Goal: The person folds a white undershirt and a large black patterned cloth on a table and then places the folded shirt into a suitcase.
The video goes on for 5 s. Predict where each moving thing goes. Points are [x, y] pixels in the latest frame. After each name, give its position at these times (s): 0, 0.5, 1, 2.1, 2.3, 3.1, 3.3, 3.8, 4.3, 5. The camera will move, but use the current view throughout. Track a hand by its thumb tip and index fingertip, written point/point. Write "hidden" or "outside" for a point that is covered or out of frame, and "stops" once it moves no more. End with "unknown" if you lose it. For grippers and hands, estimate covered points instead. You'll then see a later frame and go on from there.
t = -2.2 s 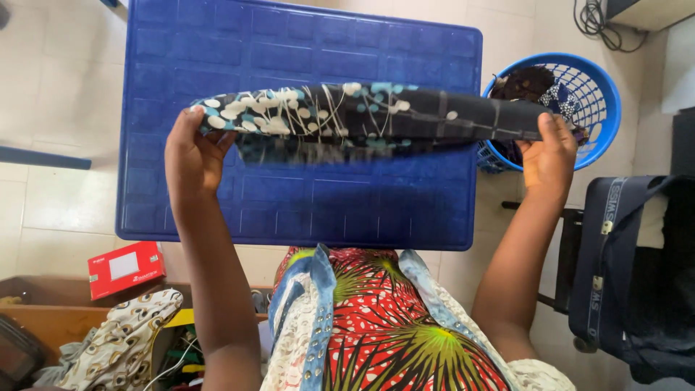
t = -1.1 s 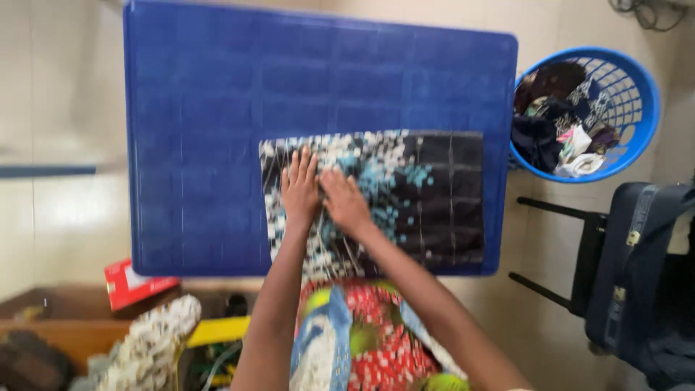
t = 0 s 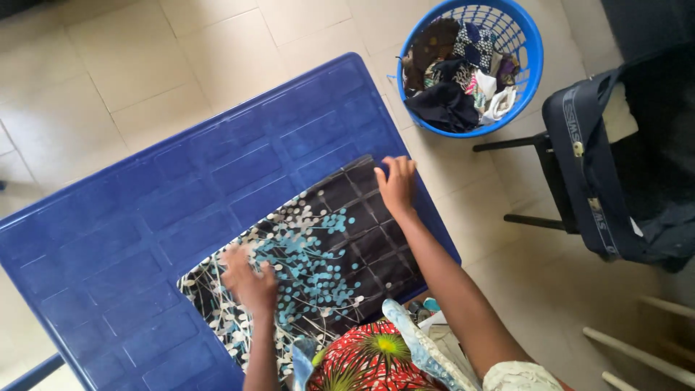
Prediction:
black floral patterned cloth: [309, 268] [318, 268] [314, 257] [297, 279] [286, 290] [281, 333] [281, 327] [289, 321] [263, 302] [272, 286]
left hand: [265, 263]/[243, 247] [389, 211]/[382, 180] [385, 201]/[380, 169] [354, 255]/[344, 229] [289, 311]/[263, 296] outside outside/[226, 390] [244, 388]/[239, 386] outside [249, 342]/[241, 325]
right hand: [378, 170]/[390, 152] [372, 155]/[376, 155] [372, 152]/[377, 149] [408, 260]/[415, 240] [346, 283]/[341, 263] [212, 357]/[186, 375] [203, 340]/[193, 343] [168, 310]/[170, 306] [251, 362]/[228, 359] [276, 340]/[266, 314]

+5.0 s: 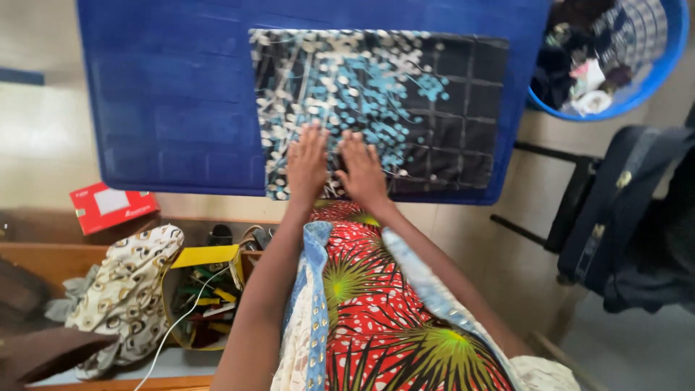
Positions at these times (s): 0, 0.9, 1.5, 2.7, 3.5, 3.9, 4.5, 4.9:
black floral patterned cloth: [378, 114] [370, 120] [378, 135] [370, 94] [368, 106] [371, 111] [370, 135] [370, 108]
left hand: [321, 154]/[326, 132] [272, 184]/[258, 183] [247, 188]/[245, 172] [271, 152]/[248, 145] [259, 174]/[255, 176] [256, 182]/[251, 179] [252, 199]/[249, 192] [241, 79]/[244, 83]
right hand: [343, 170]/[353, 138] [475, 172]/[492, 173] [519, 171]/[523, 156] [472, 148]/[492, 142] [472, 171]/[478, 165] [481, 177]/[484, 170] [491, 190]/[488, 180] [495, 87]/[493, 82]

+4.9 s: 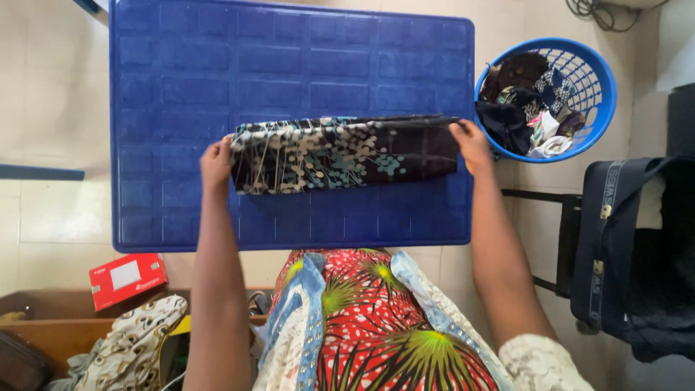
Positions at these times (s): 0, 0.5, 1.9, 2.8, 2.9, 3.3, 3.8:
black floral patterned cloth: [343, 155] [342, 187] [340, 198] [350, 197] [350, 197] [353, 195] [360, 194]
left hand: [231, 141]/[234, 145] [248, 206]/[241, 211] [226, 199]/[221, 202] [331, 192]/[326, 166] [332, 191]/[327, 165] [359, 189]/[367, 166] [370, 191]/[391, 169]
right hand: [449, 128]/[448, 125] [436, 191]/[445, 187] [453, 196]/[456, 198] [443, 180]/[458, 162] [450, 180]/[462, 169] [449, 165]/[453, 168] [462, 191]/[463, 193]

